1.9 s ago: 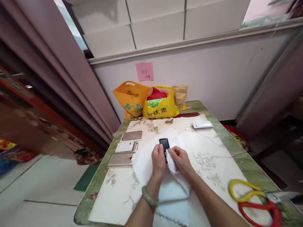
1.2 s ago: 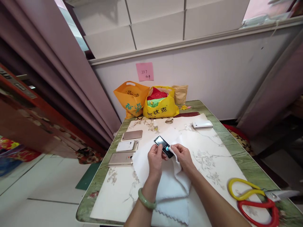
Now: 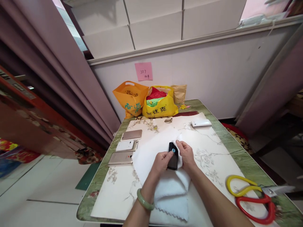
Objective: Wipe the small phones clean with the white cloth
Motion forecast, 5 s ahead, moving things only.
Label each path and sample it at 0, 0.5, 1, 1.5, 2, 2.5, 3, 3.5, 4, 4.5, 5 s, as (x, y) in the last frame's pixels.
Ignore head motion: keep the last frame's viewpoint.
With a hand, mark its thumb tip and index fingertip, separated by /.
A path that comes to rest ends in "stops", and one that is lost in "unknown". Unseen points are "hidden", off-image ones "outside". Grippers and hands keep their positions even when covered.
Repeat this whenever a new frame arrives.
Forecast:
small black keypad phone: (173, 156) (163, 145) (168, 149) (172, 155) (170, 160) (169, 160) (170, 159) (169, 158) (170, 154) (168, 151) (166, 150)
left hand: (173, 151)/(171, 163) (162, 142)/(162, 150) (166, 145)/(168, 152) (170, 149)/(171, 158) (169, 152)/(167, 162) (168, 151)/(167, 161) (169, 149)/(168, 159) (168, 150)/(166, 158) (172, 158)/(171, 160) (167, 154)/(164, 154) (163, 152)/(162, 153)
right hand: (177, 141)/(177, 147) (166, 150)/(168, 155) (171, 146)/(172, 150) (177, 141)/(178, 148) (175, 143)/(173, 149) (173, 145)/(176, 153) (173, 145)/(174, 150) (173, 145)/(174, 151) (178, 142)/(178, 149) (175, 143)/(175, 145) (177, 143)/(178, 141)

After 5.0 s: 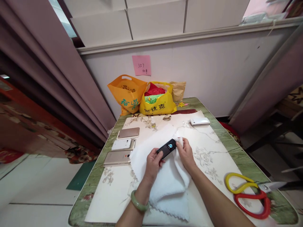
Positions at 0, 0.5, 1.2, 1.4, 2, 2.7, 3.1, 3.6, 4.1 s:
small black keypad phone: (166, 149) (163, 152) (158, 155) (159, 152) (165, 153) (165, 155) (167, 156) (168, 154) (165, 156)
left hand: (163, 152)/(161, 153) (159, 152)/(158, 154) (159, 151)/(159, 154) (157, 151)/(157, 152) (163, 153)/(163, 154) (166, 155)/(164, 156) stops
right hand: (177, 142)/(178, 140) (198, 137)/(189, 131) (169, 148)/(175, 152) (172, 146)/(175, 144) (173, 144)/(174, 149) (171, 146)/(173, 147) (174, 144)/(176, 149) (176, 143)/(176, 150) (170, 148)/(173, 145)

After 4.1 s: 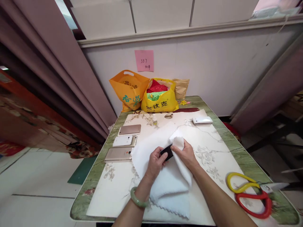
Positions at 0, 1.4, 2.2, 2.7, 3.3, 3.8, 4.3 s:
small black keypad phone: (167, 153) (170, 153) (167, 148) (167, 149) (166, 155) (169, 154) (169, 144)
left hand: (169, 153)/(166, 154) (170, 155)/(167, 155) (162, 150)/(163, 152) (165, 152)/(164, 153) (170, 155)/(168, 154) (171, 156)/(170, 156) (169, 153)/(168, 153)
right hand: (172, 146)/(175, 143) (178, 141)/(180, 149) (201, 139)/(189, 141) unknown

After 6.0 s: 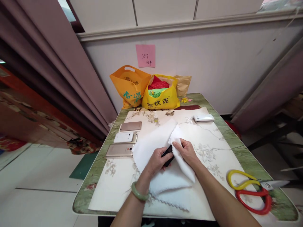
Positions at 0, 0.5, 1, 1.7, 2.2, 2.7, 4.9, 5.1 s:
small black keypad phone: (168, 155) (164, 146) (170, 153) (171, 154) (167, 148) (167, 148) (176, 144) (175, 145)
white cloth: (170, 172) (170, 169) (170, 172) (170, 173) (171, 166) (175, 165) (176, 170) (174, 170)
left hand: (173, 153)/(171, 156) (166, 146)/(165, 149) (172, 152)/(171, 156) (168, 148)/(170, 157) (164, 145)/(166, 153) (164, 146)/(166, 152) (176, 142)/(177, 147) (173, 142)/(176, 147)
right hand: (174, 143)/(175, 147) (176, 141)/(176, 147) (176, 141)/(177, 148) (176, 140)/(180, 149) (208, 137)/(197, 136) (214, 154)/(222, 145) (188, 136)/(184, 139) (181, 140)/(178, 141)

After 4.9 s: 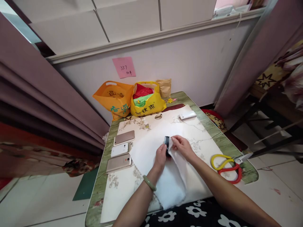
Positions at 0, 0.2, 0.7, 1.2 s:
left hand: (167, 145)/(169, 148) (164, 145)/(168, 149) (160, 145)/(167, 151) (157, 145)/(166, 149)
right hand: (175, 137)/(173, 140) (170, 142)/(168, 143) (168, 138)/(169, 139) (168, 141)/(168, 142)

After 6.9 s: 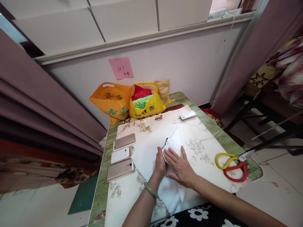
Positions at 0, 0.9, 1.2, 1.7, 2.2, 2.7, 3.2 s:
right hand: (166, 175)/(164, 154) (169, 163)/(168, 147) (167, 164)/(167, 147) (168, 154)/(168, 140) (169, 167)/(168, 151) (169, 173)/(169, 155) (167, 159)/(167, 144)

